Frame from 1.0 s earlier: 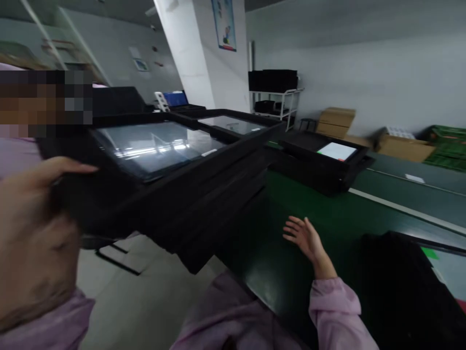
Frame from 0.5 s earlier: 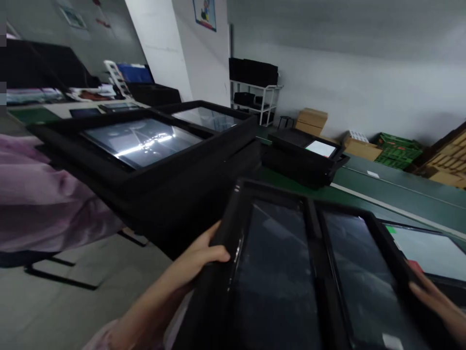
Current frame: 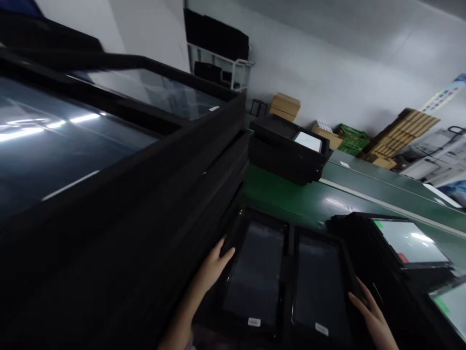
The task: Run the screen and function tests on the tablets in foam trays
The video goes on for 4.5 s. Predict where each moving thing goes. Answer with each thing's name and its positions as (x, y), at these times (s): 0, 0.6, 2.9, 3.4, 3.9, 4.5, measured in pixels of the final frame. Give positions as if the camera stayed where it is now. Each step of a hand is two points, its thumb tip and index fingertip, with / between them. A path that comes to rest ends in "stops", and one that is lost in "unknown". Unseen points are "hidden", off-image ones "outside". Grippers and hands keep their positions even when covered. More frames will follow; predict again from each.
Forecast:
black foam tray with two tablets: (287, 278) (295, 253) stops
left hand: (234, 249)/(235, 240) (257, 253)/(252, 232) unknown
right hand: (357, 293)/(356, 276) (322, 257)/(330, 253) (337, 247)/(338, 245) (333, 247)/(337, 244) (335, 281)/(328, 272) (357, 282)/(349, 274)

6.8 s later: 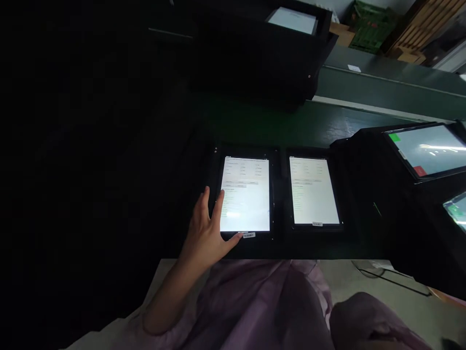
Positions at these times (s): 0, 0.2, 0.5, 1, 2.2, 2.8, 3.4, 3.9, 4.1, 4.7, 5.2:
left hand: (238, 229)/(221, 191) (238, 215)/(213, 189) (232, 199)/(212, 181) (223, 192)/(208, 180) (221, 197)/(204, 177) (225, 201)/(202, 174) (219, 187)/(205, 172) (211, 159)/(208, 158) stops

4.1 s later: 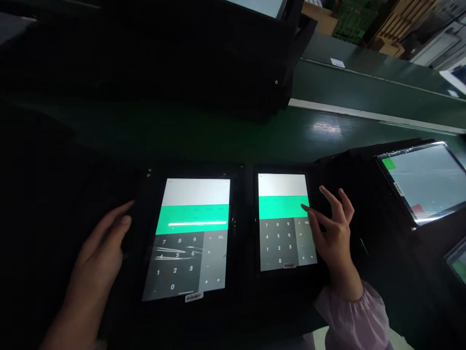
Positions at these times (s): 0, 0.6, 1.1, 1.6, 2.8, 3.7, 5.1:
left hand: (129, 212)/(131, 202) (129, 213)/(133, 203) (129, 213)/(132, 203) (130, 213)/(133, 203) (160, 239)/(148, 216) (159, 243)/(149, 214) (164, 200)/(149, 180)
right hand: (307, 213)/(297, 209) (295, 226)/(283, 224) (293, 223)/(281, 219) (303, 213)/(293, 208) (223, 234)/(213, 224) (222, 232)/(210, 225) (335, 221)/(331, 207)

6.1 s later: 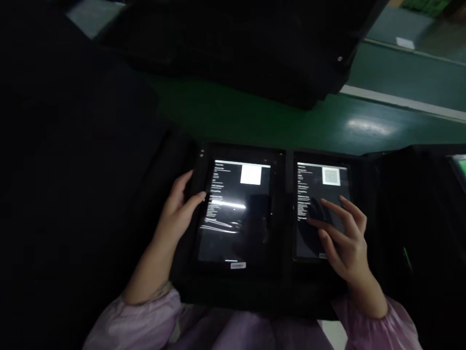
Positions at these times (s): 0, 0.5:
right hand: (319, 228)/(307, 221) (328, 223)/(313, 216)

